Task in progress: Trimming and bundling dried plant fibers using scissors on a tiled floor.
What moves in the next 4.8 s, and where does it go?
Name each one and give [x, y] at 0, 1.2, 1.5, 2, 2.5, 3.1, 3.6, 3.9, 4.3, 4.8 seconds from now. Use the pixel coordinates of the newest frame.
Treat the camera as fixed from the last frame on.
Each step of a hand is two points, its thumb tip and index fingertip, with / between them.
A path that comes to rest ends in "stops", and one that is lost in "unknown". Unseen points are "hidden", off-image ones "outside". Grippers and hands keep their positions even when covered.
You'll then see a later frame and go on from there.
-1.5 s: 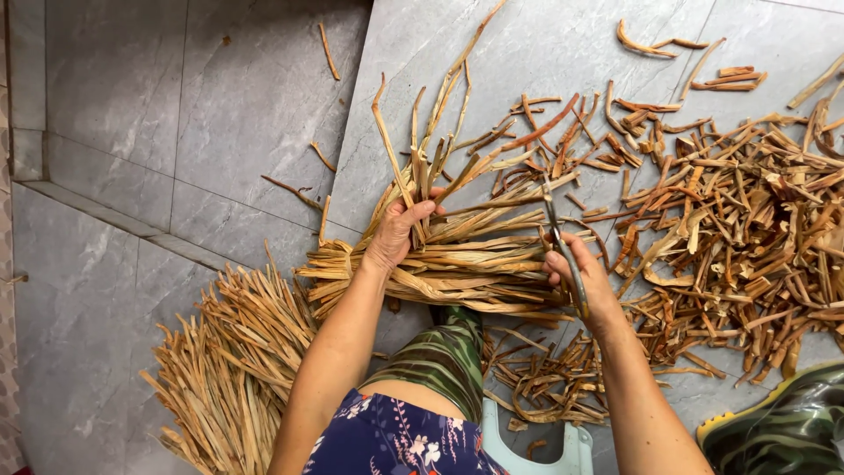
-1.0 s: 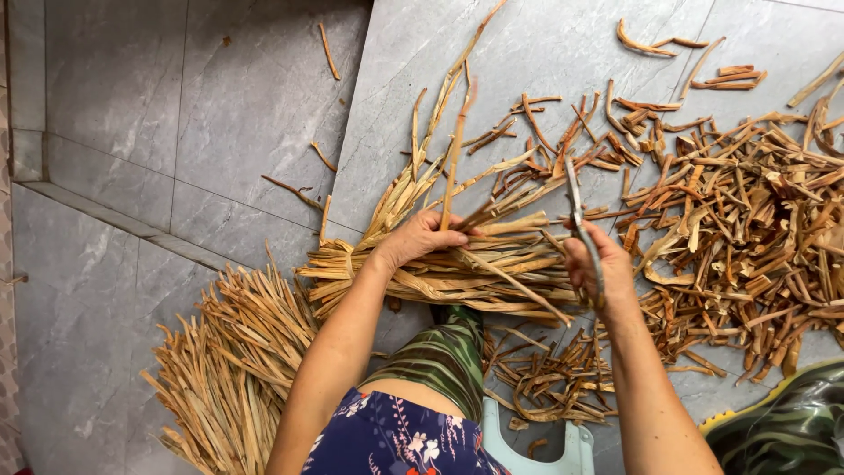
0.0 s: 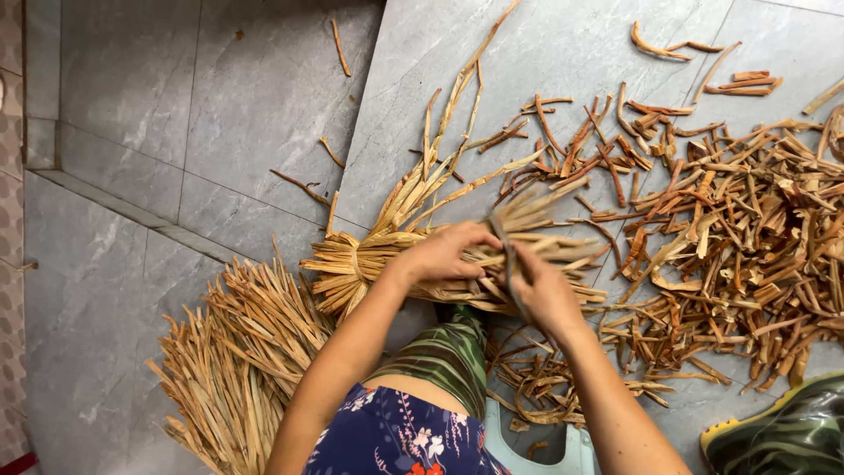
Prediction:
metal scissors: [510, 268] [547, 250] [546, 248] [545, 246] [558, 236] [561, 211] [563, 241] [544, 234] [589, 241] [700, 223]
short tied bundle of dried fibers: [435, 264] [433, 260] [433, 261] [433, 262] [433, 261] [434, 264] [438, 259] [433, 259] [441, 253] [442, 243]
left hand: [480, 273]/[491, 248] [458, 177]/[471, 182] [460, 185]/[465, 189] [474, 203]/[479, 192] [482, 215]/[487, 205] [480, 252]/[493, 238] [448, 192]/[456, 192] [459, 209]/[469, 208] [445, 257]/[434, 176] [408, 280]/[396, 233]
right hand: [507, 274]/[511, 243] [537, 268]/[544, 241] [533, 266]/[538, 238] [532, 267]/[534, 237] [545, 254]/[545, 231] [550, 222]/[548, 215] [561, 260]/[548, 245] [538, 249]/[532, 238] [576, 247]/[572, 241] [694, 216]/[680, 222]

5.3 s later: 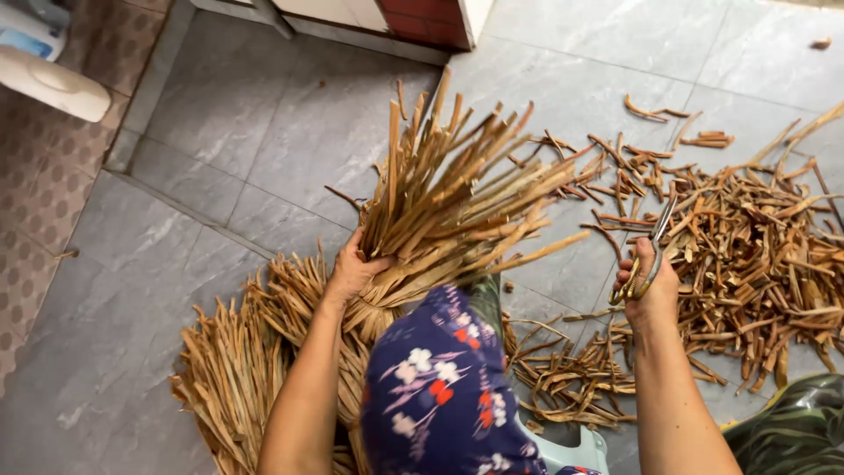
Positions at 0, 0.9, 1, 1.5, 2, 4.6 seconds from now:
metal scissors: [654, 247] [627, 233] [621, 230] [569, 204] [475, 217] [726, 249]
short tied bundle of dried fibers: [429, 224] [300, 228] [291, 222] [272, 233] [330, 229] [315, 297]
left hand: [395, 260]/[384, 226] [313, 214]/[335, 204] [315, 211]/[335, 201] [322, 243]/[338, 233] [326, 299]/[341, 284] unknown
right hand: [644, 240]/[636, 248] [616, 229]/[616, 237] [611, 223]/[611, 229] [561, 212]/[554, 206] [478, 244]/[464, 214] [720, 234]/[716, 229]

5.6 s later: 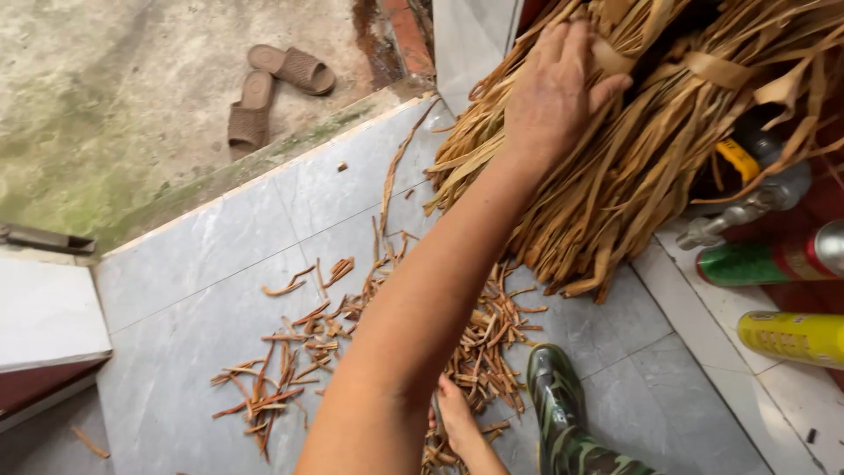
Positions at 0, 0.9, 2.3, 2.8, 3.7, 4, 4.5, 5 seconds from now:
metal scissors: hidden [445, 314] outside stops
long bundle of dried fibers with curly ends: [593, 112] outside outside outside outside outside outside outside
left hand: [623, 80]/[580, 14] outside outside outside outside outside outside outside
right hand: [432, 385]/[430, 368] [440, 338]/[451, 318] outside outside [123, 474]/[100, 460] outside/[92, 469] outside outside

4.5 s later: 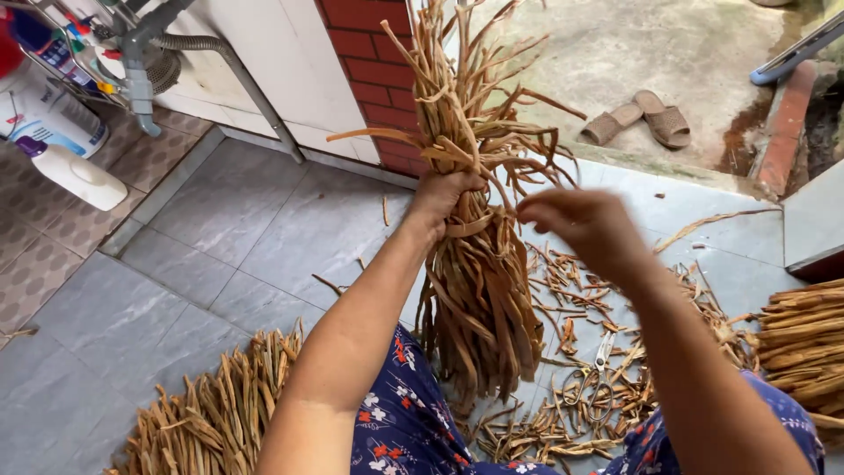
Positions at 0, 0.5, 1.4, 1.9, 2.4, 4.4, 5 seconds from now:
long bundle of dried fibers with curly ends: [468, 211] [471, 206] [436, 170] [427, 161] [378, 178] [349, 170] [278, 193]
long thin fiber strand: hidden [506, 205] [546, 198] [557, 197] [632, 162] [497, 231] [497, 231]
curled flat fiber strand: hidden hidden hidden hidden hidden [671, 289] [477, 297]
left hand: [480, 180]/[480, 171] [488, 185]/[486, 176] [444, 161]/[435, 143] [428, 147]/[426, 141] [368, 150]/[373, 135] [347, 138]/[342, 137] [250, 166]/[256, 168]
right hand: [543, 209]/[533, 205] [516, 215]/[512, 212] [574, 203]/[572, 193] [590, 206]/[585, 203] [723, 164]/[717, 173] [725, 246]/[712, 240] [523, 339]/[523, 322]

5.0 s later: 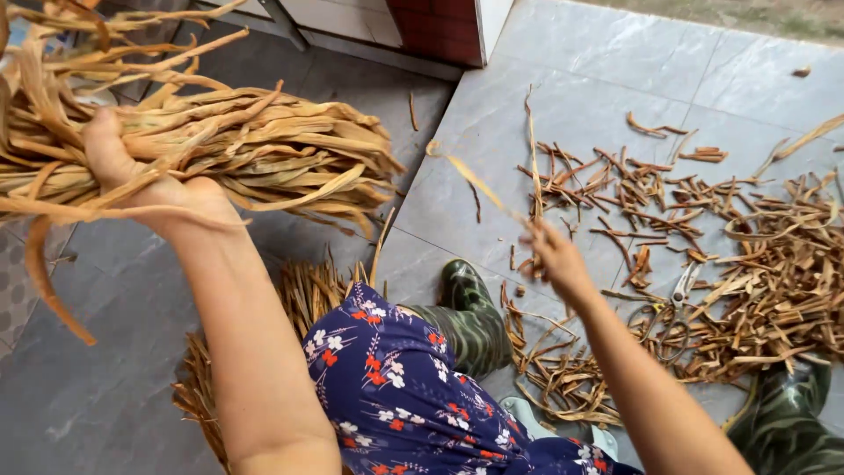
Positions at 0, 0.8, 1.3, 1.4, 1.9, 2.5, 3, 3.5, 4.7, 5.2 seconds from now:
long bundle of dried fibers with curly ends: [171, 142] [453, 201] [463, 238] [464, 233] [488, 201] [481, 219] [480, 208] stops
curled flat fiber strand: [481, 187] [462, 188] [451, 189] stops
wide fiber strand with a black spot: hidden hidden hidden hidden hidden hidden hidden [529, 189] [522, 196] [515, 202]
left hand: [99, 120]/[116, 118] [361, 215]/[370, 210] [396, 263]/[401, 261] [396, 259]/[401, 259] [517, 216]/[522, 193] [501, 212]/[492, 200] [532, 231]/[525, 206] [505, 195]/[501, 196] [504, 207]/[509, 207] [502, 196]/[506, 200]
right hand: [535, 243]/[535, 220] [528, 301]/[523, 297] [537, 310]/[535, 309] [538, 302]/[540, 301] [530, 269]/[529, 276] [572, 285]/[568, 292] [592, 234]/[587, 246] [567, 198]/[567, 190] [524, 191]/[527, 194] [520, 201]/[523, 202]

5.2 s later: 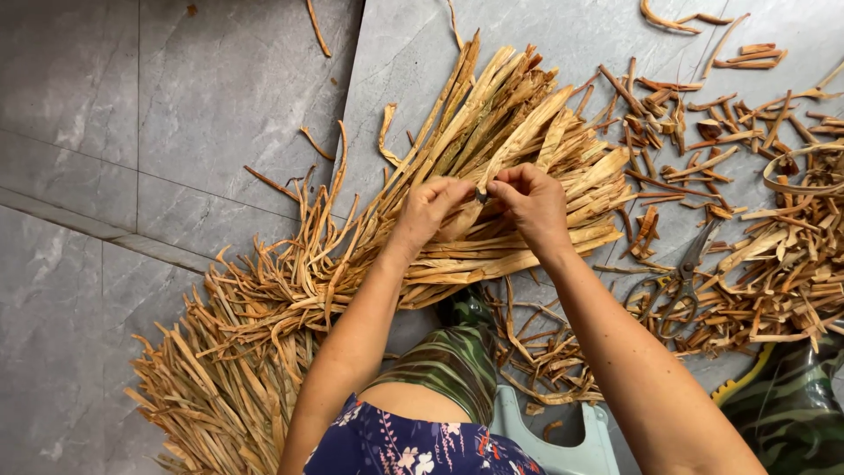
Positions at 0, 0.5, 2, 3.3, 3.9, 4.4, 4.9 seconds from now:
metal scissors: [683, 273] [683, 273] [683, 273] [683, 273] [683, 273] [683, 273] [697, 288]
long bundle of dried fibers with curly ends: [429, 215] [429, 215] [429, 215] [429, 215] [444, 203] [443, 202] [446, 221]
wide fiber strand with a black spot: [485, 187] [472, 168] [564, 176] hidden hidden hidden hidden
left hand: [464, 186]/[472, 180] [466, 150]/[470, 158] [397, 243]/[407, 235] [452, 208]/[469, 202] [505, 233]/[508, 180] [472, 174]/[467, 156] [530, 305]/[532, 225]
right hand: [493, 183]/[498, 180] [491, 201]/[500, 200] [654, 133]/[648, 127] [519, 174]/[518, 183] [541, 231]/[547, 204] [654, 315]/[672, 313] [663, 310]/[692, 312]

